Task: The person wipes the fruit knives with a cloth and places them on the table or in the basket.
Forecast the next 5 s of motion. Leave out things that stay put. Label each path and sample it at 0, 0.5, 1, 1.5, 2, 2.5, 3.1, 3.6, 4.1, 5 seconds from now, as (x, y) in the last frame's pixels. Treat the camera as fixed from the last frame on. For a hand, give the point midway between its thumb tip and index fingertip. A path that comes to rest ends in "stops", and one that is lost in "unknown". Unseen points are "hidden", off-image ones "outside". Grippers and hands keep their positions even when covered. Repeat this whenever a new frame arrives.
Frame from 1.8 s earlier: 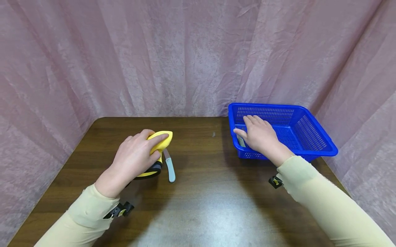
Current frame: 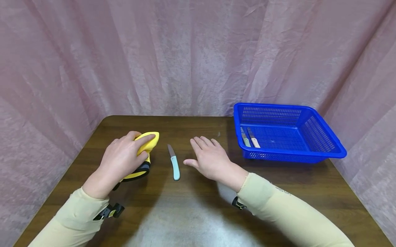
yellow cloth with black trim: (147, 150) (147, 150) (148, 150) (149, 150) (149, 151) (148, 152) (148, 152) (153, 149) (162, 146) (180, 142)
fruit knife with light blue handle: (174, 161) (174, 161) (174, 161) (174, 161) (173, 160) (174, 159) (176, 161) (182, 161) (189, 154) (206, 143)
left hand: (148, 144) (148, 144) (150, 146) (150, 146) (150, 147) (148, 147) (149, 147) (154, 144) (163, 141) (180, 136)
right hand: (186, 150) (179, 158) (177, 166) (173, 167) (172, 167) (178, 165) (184, 164) (191, 164) (197, 159) (214, 150)

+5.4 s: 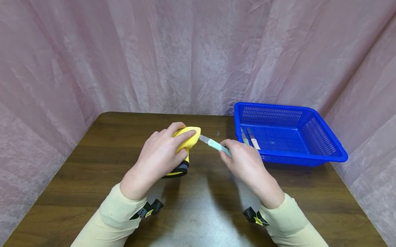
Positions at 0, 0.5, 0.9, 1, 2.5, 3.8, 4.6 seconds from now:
yellow cloth with black trim: (186, 145) (193, 152) (195, 154) (195, 154) (190, 151) (182, 147) (174, 142)
left hand: (187, 140) (193, 147) (194, 150) (194, 149) (189, 147) (180, 143) (174, 138)
right hand: (219, 150) (219, 152) (217, 153) (217, 152) (209, 151) (212, 150) (213, 149)

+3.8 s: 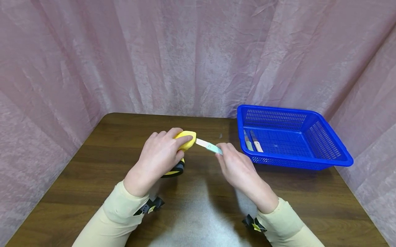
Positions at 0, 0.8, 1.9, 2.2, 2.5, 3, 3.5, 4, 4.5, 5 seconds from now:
yellow cloth with black trim: (184, 148) (177, 143) (195, 155) (193, 155) (190, 152) (186, 149) (182, 146) (178, 145) stops
left hand: (183, 144) (177, 139) (193, 151) (192, 150) (188, 148) (185, 144) (181, 142) (177, 140) stops

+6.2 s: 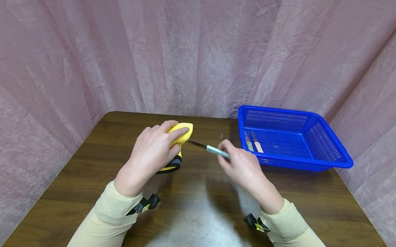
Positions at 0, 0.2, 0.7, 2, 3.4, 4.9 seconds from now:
yellow cloth with black trim: (181, 141) (181, 141) (182, 141) (197, 153) (190, 150) (177, 142)
left hand: (180, 137) (180, 136) (180, 137) (195, 149) (189, 146) (177, 138)

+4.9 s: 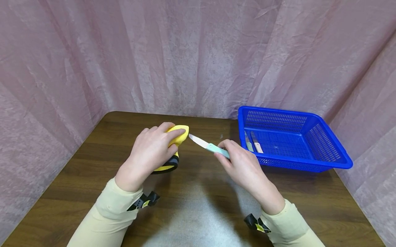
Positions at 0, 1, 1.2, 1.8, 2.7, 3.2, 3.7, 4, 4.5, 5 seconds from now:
yellow cloth with black trim: (177, 142) (197, 156) (196, 155) (192, 152) (185, 147) (182, 145) (178, 144) stops
fruit knife with light blue handle: (212, 147) (213, 149) (212, 149) (212, 149) (211, 148) (211, 148) (211, 148) (211, 147) (213, 144) (221, 141)
left hand: (177, 138) (195, 151) (195, 150) (191, 147) (184, 143) (181, 141) (178, 139) stops
right hand: (215, 152) (214, 153) (214, 153) (215, 153) (215, 153) (215, 153) (215, 152) (216, 152) (217, 149) (225, 146)

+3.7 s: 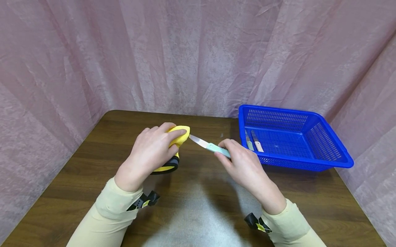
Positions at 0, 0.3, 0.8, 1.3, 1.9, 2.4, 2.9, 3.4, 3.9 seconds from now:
yellow cloth with black trim: (178, 143) (177, 141) (178, 139) (179, 140) (184, 146) (185, 148) (187, 149) stops
fruit knife with light blue handle: (211, 147) (211, 146) (214, 143) (222, 140) (245, 139) (259, 136) (273, 131) stops
left hand: (178, 138) (177, 137) (178, 135) (179, 136) (184, 140) (186, 142) (188, 143) stops
right hand: (215, 151) (216, 151) (218, 148) (225, 145) (248, 143) (264, 141) (275, 136) (279, 136) (277, 138)

